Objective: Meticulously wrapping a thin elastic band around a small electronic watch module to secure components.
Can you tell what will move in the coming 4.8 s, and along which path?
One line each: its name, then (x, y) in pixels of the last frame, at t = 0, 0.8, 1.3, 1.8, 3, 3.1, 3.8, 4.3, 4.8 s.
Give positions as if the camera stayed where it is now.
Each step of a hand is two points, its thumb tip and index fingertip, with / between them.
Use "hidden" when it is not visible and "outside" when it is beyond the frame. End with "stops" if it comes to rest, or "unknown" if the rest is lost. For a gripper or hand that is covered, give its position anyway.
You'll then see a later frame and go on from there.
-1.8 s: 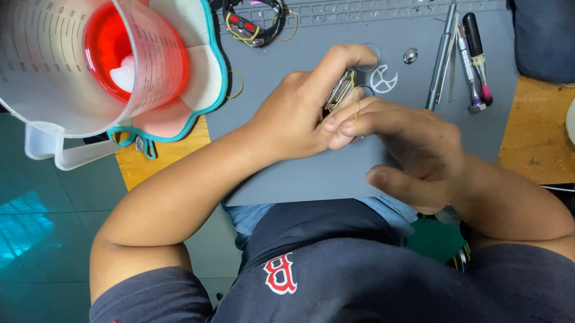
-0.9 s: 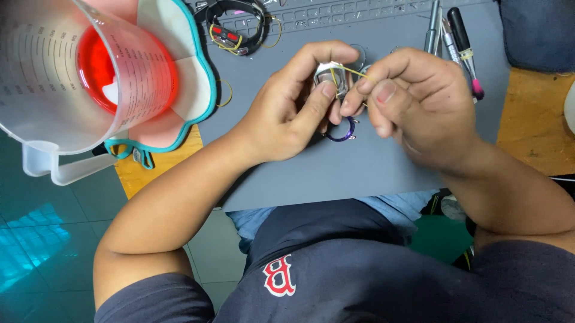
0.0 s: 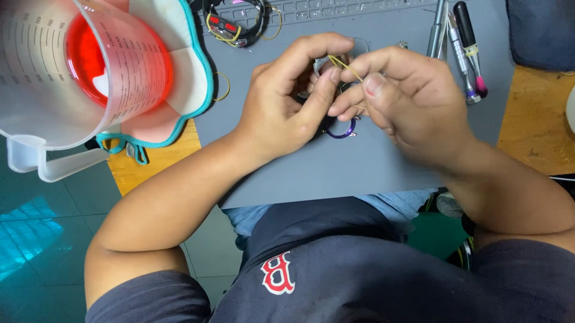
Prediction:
silver rectangular watch module: (327, 70) (315, 41) (318, 48) (322, 50) (332, 74) (332, 78) (333, 78) (331, 66) (326, 59)
yellow rubber band: (346, 67) (327, 60) (331, 61) (332, 63) (336, 74) (337, 77) (336, 79) (334, 73) (329, 63)
left hand: (334, 70)/(345, 47) (318, 41)/(322, 9) (321, 49)/(328, 15) (321, 57)/(334, 15) (320, 72)/(339, 44) (321, 75)/(341, 48) (324, 68)/(359, 43) (323, 54)/(354, 30) (313, 46)/(344, 20)
right hand: (371, 82)/(351, 79) (353, 97)/(340, 105) (350, 94)/(348, 129) (341, 106)/(360, 133) (334, 113)/(356, 135) (337, 109)/(361, 133) (362, 88)/(392, 100) (370, 65)/(383, 92) (346, 96)/(356, 116)

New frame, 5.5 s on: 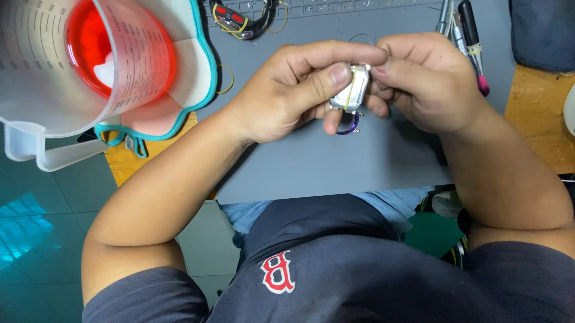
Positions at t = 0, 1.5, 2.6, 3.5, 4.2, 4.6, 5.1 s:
silver rectangular watch module: (350, 88) (331, 46) (329, 49) (347, 110) (348, 116) (345, 78) (338, 97)
yellow rubber band: (349, 92) (342, 60) (327, 56) (366, 84) (369, 81) (350, 59) (348, 70)
left hand: (346, 77)/(382, 58) (330, 45)/(317, 30) (320, 30)/(328, 21) (353, 95)/(358, 93) (353, 100)/(360, 95) (339, 56)/(355, 49) (333, 71)/(354, 71)
right hand: (373, 68)/(373, 85) (359, 105)/(345, 74) (339, 85)/(326, 78) (390, 59)/(372, 62) (379, 67)/(367, 68) (371, 64)/(374, 64) (367, 112)/(378, 109)

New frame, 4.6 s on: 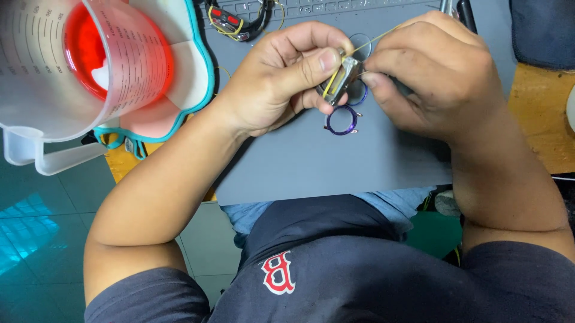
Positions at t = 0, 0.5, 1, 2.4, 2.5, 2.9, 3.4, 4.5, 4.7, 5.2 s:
silver rectangular watch module: (340, 81) (333, 100) (326, 120) (346, 136) (346, 126) (352, 93) (340, 83) (331, 72) (334, 103) (347, 109)
yellow rubber band: (345, 61) (343, 73) (340, 104) (362, 106) (358, 97) (363, 71) (347, 61) (325, 68) (342, 92) (363, 86)
left hand: (333, 59)/(349, 52) (327, 74)/(349, 73) (327, 98)/(350, 99) (351, 124)/(355, 119) (350, 115)/(349, 109) (354, 86)/(343, 76) (341, 71)/(347, 61) (325, 57)/(347, 57) (334, 86)/(356, 90) (349, 98)/(355, 96)
right hand: (365, 67)/(369, 66) (362, 115)/(373, 111) (349, 163)/(355, 157) (381, 91)/(369, 98) (388, 96)/(362, 89) (386, 110)/(364, 67) (378, 71)/(359, 46) (377, 79)/(385, 82) (382, 87)/(393, 81) (378, 66)/(384, 67)

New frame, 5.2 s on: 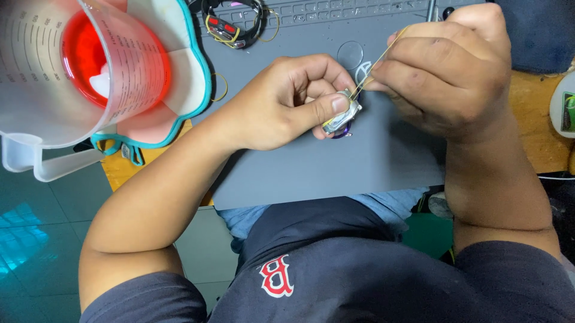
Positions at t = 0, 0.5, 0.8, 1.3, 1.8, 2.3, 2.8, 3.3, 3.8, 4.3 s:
silver rectangular watch module: (341, 113) (341, 96) (334, 85) (337, 85) (337, 85) (321, 74) (313, 45) (306, 29) (307, 39) (318, 58)
yellow rubber band: (357, 92) (344, 91) (336, 77) (332, 81) (341, 70) (328, 56) (322, 45) (316, 40) (313, 59) (322, 75)
left hand: (344, 102)/(349, 101) (344, 89)/(342, 80) (336, 74)/(333, 70) (331, 72)/(340, 61) (326, 72)/(340, 61) (309, 58)/(325, 49) (296, 33)/(310, 18) (288, 23)/(299, 13) (293, 28)/(300, 23) (312, 50)/(304, 42)
right hand: (370, 72)/(376, 73) (355, 91)/(365, 83) (343, 88)/(356, 81) (359, 78)/(350, 47) (389, 79)/(383, 87) (400, 81)/(407, 101) (353, 94)/(365, 108) (343, 88)/(363, 102) (315, 138)/(325, 105) (310, 153)/(316, 113)

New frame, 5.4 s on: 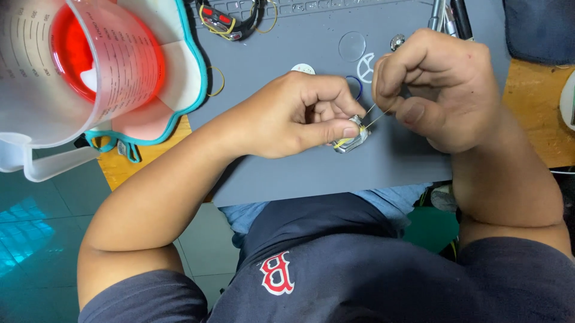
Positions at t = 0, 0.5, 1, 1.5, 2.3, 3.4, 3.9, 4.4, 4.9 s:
silver rectangular watch module: (350, 135) (345, 147) (347, 112) (344, 108) (347, 85) (323, 48) (308, 49) (325, 64) (321, 53)
yellow rubber band: (359, 131) (356, 145) (349, 112) (345, 109) (345, 88) (327, 38) (323, 49) (309, 67) (315, 51)
left hand: (355, 134)/(359, 123) (350, 143)/(361, 134) (350, 108)/(356, 93) (346, 102)/(357, 91) (341, 82)/(356, 58) (320, 41)/(313, 25) (321, 50)/(316, 32) (337, 75)/(327, 58) (335, 66)/(339, 43)
right hand: (400, 111)/(394, 88) (397, 138)/(396, 114) (369, 96)/(375, 92) (365, 81)/(363, 82) (381, 71)/(384, 50) unknown

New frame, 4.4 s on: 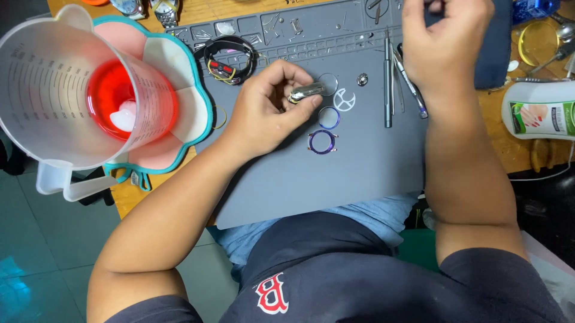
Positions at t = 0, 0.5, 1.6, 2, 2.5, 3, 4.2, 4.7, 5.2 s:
silver rectangular watch module: (306, 92) (303, 84) (305, 77) (304, 77) (300, 74) (297, 68) (292, 63) (300, 76) (322, 134)
yellow rubber band: (295, 95) (298, 84) (300, 72) (296, 71) (293, 67) (287, 62) (288, 68) (293, 81) (316, 133)
yellow rubber band: hidden (343, 59) (316, 92) (312, 81) (305, 86) (311, 87) (307, 91) (314, 85) (341, 108)
left hand: (316, 100)/(307, 88) (314, 93)/(315, 77) (309, 85)/(304, 61) (305, 82)/(301, 57) (302, 78)/(298, 54) (292, 72)/(291, 50) (285, 62)/(287, 46) (289, 73)/(298, 56) (320, 130)/(334, 118)
right hand: outside/(418, 24) (353, 78)/(345, 85) (323, 136)/(333, 123) (330, 100)/(323, 100) (325, 108)/(318, 100) (322, 117)/(333, 121) (318, 120)/(332, 135) (330, 93)/(345, 109) (341, 103)/(364, 99)

